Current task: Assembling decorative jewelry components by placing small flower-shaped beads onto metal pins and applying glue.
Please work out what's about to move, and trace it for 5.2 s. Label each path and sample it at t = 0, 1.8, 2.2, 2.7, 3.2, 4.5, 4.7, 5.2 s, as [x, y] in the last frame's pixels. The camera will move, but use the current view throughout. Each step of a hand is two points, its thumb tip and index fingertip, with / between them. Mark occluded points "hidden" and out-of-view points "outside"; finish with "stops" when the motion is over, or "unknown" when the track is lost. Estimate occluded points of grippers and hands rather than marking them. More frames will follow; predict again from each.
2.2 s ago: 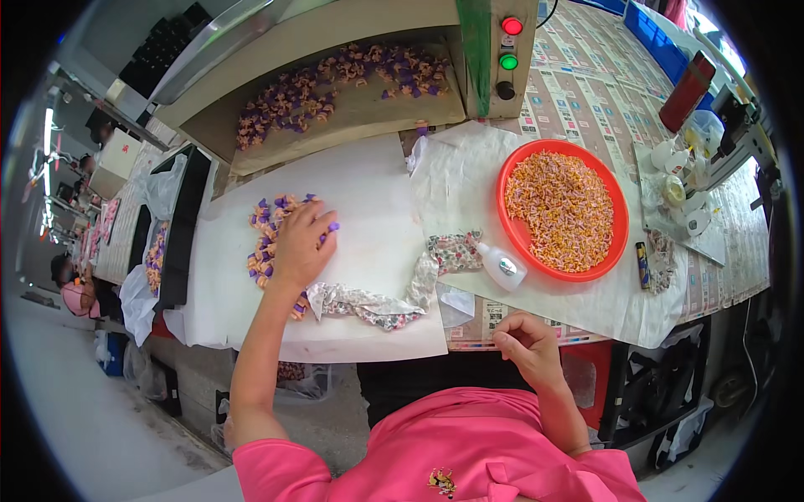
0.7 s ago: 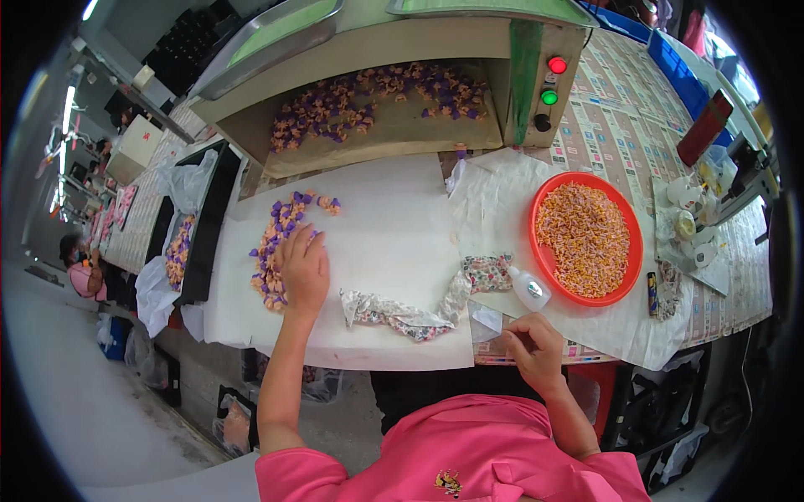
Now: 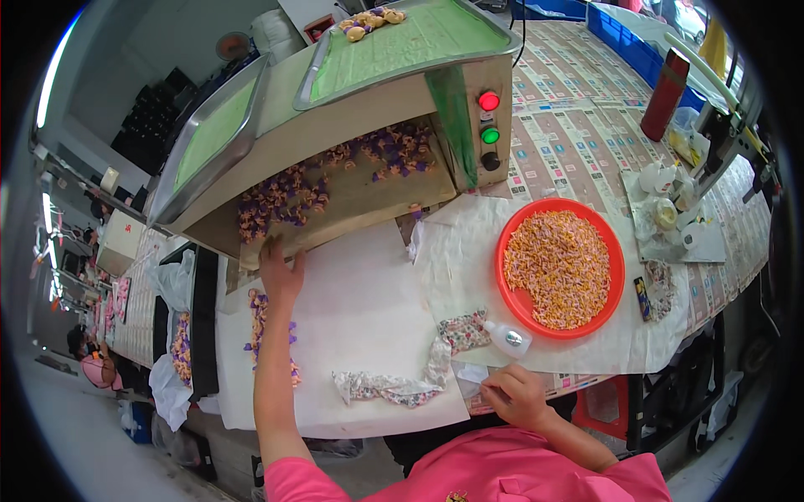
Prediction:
white plastic glue bottle: [509, 339] [509, 339] [509, 339] [509, 344] [499, 337] [529, 389] stops
small bunch of purple and peach figurines: hidden [326, 178] [412, 319] stops
purple and peach figurine: hidden hidden hidden [432, 401] [423, 387] [457, 378] stops
left hand: [298, 250]/[282, 236] [362, 183]/[352, 168] [435, 358]/[434, 341] [409, 390]/[405, 368] [427, 389]/[423, 379] [462, 386]/[457, 372] stops
right hand: [486, 388]/[491, 384] [507, 395]/[511, 393] [497, 417]/[501, 414] [540, 401]/[545, 391] [512, 381]/[519, 363] [494, 407]/[509, 383] [493, 406]/[507, 382] unknown

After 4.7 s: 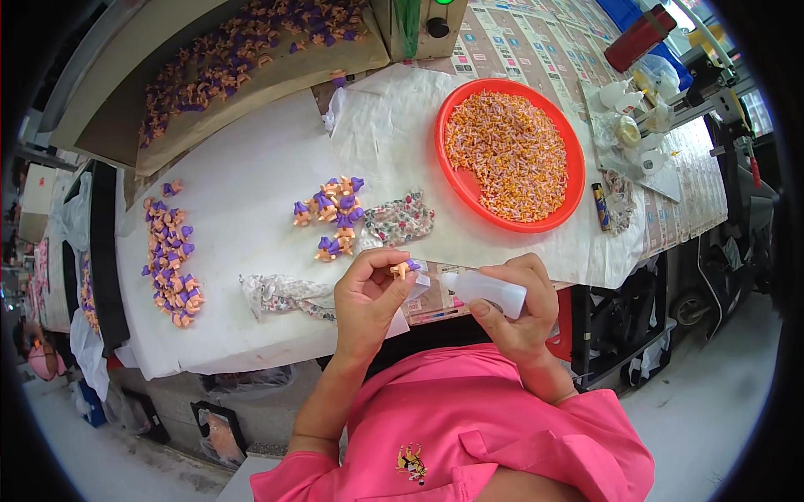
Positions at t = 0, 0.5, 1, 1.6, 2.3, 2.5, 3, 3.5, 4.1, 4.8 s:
white plastic glue bottle: [487, 292] [487, 291] [486, 289] [455, 253] [463, 241] stops
purple and peach figurine: [404, 269] [406, 268] [407, 268] [409, 276] [429, 286] [430, 290] [432, 287] [435, 295] [442, 300] [448, 302]
tiny orange and pink pin piece: hidden hidden hidden hidden hidden hidden [481, 257] [446, 298] [447, 300] [450, 305]
left hand: [412, 278]/[404, 257] [413, 277]/[406, 258] [415, 277]/[407, 257] [417, 286]/[409, 264] [433, 294]/[424, 271] [433, 299]/[424, 276] [436, 298]/[427, 273] [441, 305]/[435, 283] [446, 305]/[444, 287] [450, 313]/[449, 289]

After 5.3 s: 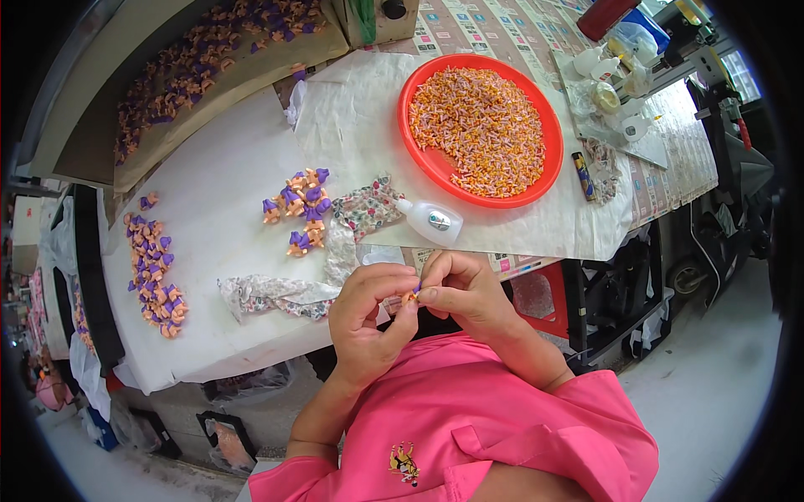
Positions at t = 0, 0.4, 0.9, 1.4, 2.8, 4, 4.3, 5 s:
white plastic glue bottle: [433, 221] [433, 221] [433, 221] [433, 221] [426, 231] [472, 280] stops
purple and peach figurine: [410, 295] [411, 296] [406, 294] [392, 286] [201, 251] stops
purple and peach figurine: [298, 243] [298, 243] [298, 243] [298, 243] [297, 240] [385, 263] stops
left hand: [409, 304]/[410, 281] [412, 307]/[413, 284] [414, 305]/[410, 283] [397, 300]/[392, 277] [283, 252]/[279, 229] [385, 270]/[379, 253] stops
right hand: [425, 292]/[427, 290] [426, 293]/[426, 290] [428, 294]/[429, 287] [426, 293]/[428, 287] [424, 248]/[429, 210] [449, 294]/[470, 258] [449, 291]/[470, 256] [452, 287]/[471, 254]

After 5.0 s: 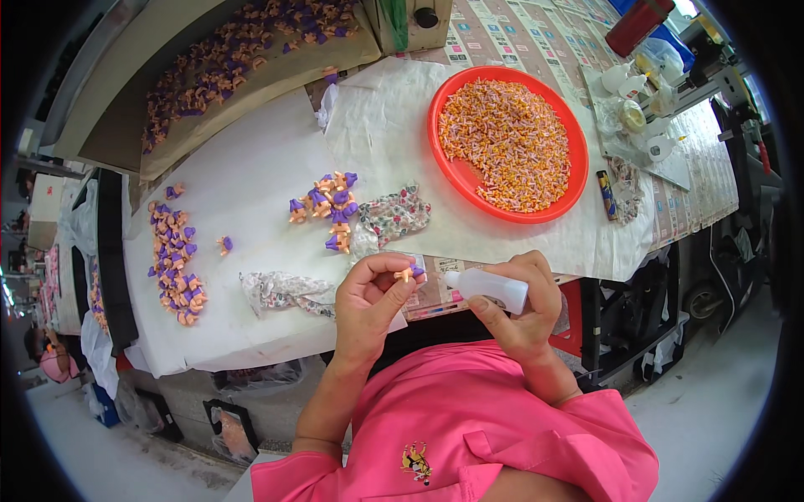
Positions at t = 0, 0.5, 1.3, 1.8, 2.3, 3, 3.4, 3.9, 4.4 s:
white plastic glue bottle: [491, 290] [458, 251] [452, 228] stops
purple and peach figurine: [410, 272] [405, 281] [420, 290] [410, 291] [414, 286] [416, 290] [415, 300] [421, 307] [434, 301]
tiny orange and pink pin piece: hidden hidden hidden [479, 197] [428, 284] [423, 286] [424, 296] [425, 305] [433, 308]
left hand: [410, 280]/[405, 264] [403, 291]/[395, 272] [417, 299]/[408, 283] [407, 300]/[398, 280] [411, 294]/[405, 275] [416, 297]/[415, 277] [421, 305]/[417, 285] [422, 310]/[422, 292] [433, 314]/[433, 296]
right hand: [471, 301]/[491, 270] [462, 261]/[479, 242] [509, 165]/[509, 154] [489, 204]/[488, 196] [439, 286]/[434, 279] [435, 288]/[431, 282] [433, 296]/[432, 289] [437, 303]/[438, 297] [446, 308]/[450, 302]

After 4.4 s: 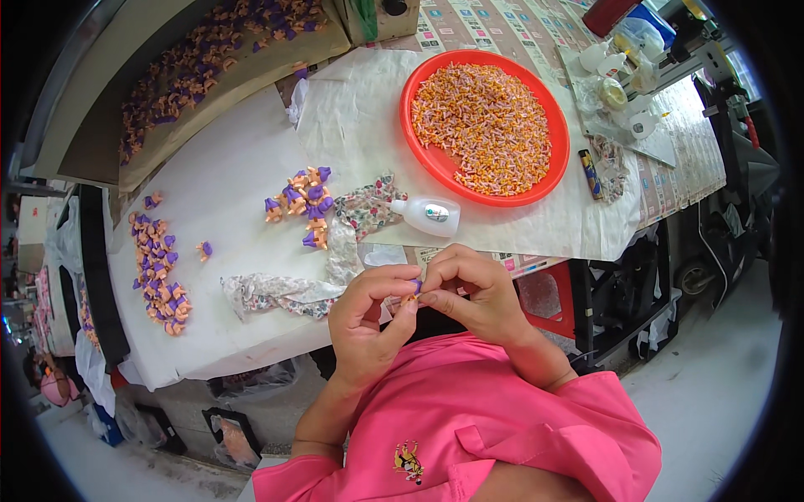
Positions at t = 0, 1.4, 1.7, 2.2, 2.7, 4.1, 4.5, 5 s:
white plastic glue bottle: [431, 215] [431, 215] [431, 215] [431, 215] [421, 214] [466, 268] stops
purple and peach figurine: [411, 291] [399, 284] [371, 278] [249, 264] hidden [200, 269] stops
purple and peach figurine: [315, 235] [315, 235] [315, 235] [315, 235] [315, 235] [376, 260] stops
left hand: [412, 305]/[410, 286] [400, 299]/[389, 280] [371, 290]/[364, 270] [233, 275]/[235, 257] [198, 267]/[189, 255] [376, 271]/[367, 252] [379, 272]/[369, 253] [383, 272]/[373, 254]
right hand: [426, 298]/[429, 291] [423, 295]/[423, 286] [425, 296]/[423, 289] [435, 257]/[436, 245] [432, 229]/[429, 203] [451, 281]/[469, 251] [447, 281]/[467, 251] [455, 276]/[473, 249]

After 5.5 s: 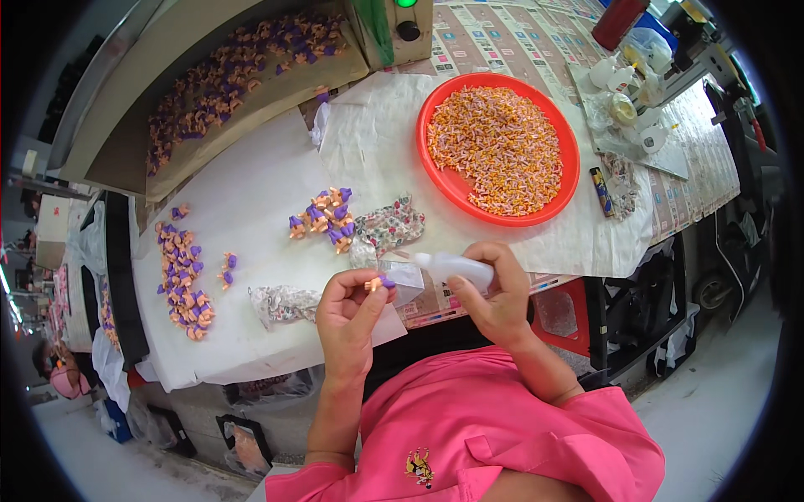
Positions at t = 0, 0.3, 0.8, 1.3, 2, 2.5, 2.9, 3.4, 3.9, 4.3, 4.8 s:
white plastic glue bottle: [457, 270] [439, 256] [447, 245] stops
purple and peach figurine: [379, 284] [372, 290] [378, 295] [386, 298] [401, 292] [409, 301] [413, 299] [413, 302] [418, 310] stops
tiny orange and pink pin piece: hidden hidden hidden hidden [423, 284] [411, 298] [410, 298] [408, 303] hidden hidden hidden
left hand: [384, 292]/[374, 275] [379, 297]/[371, 280] [389, 302]/[381, 287] [395, 308]/[388, 290] [399, 301]/[394, 283] [406, 310]/[401, 290] [408, 308]/[403, 292] [412, 309]/[407, 294] [415, 319]/[412, 300] [426, 320]/[423, 303] [426, 323]/[421, 308]
right hand: [452, 279]/[467, 260] [446, 264]/[463, 246] [502, 203]/[507, 185] [477, 177]/[478, 169] [432, 292]/[436, 283] [425, 302]/[423, 292] [428, 301]/[425, 292] [430, 305]/[424, 300] [435, 315]/[433, 305] [440, 315]/[441, 307] [439, 322]/[439, 309]

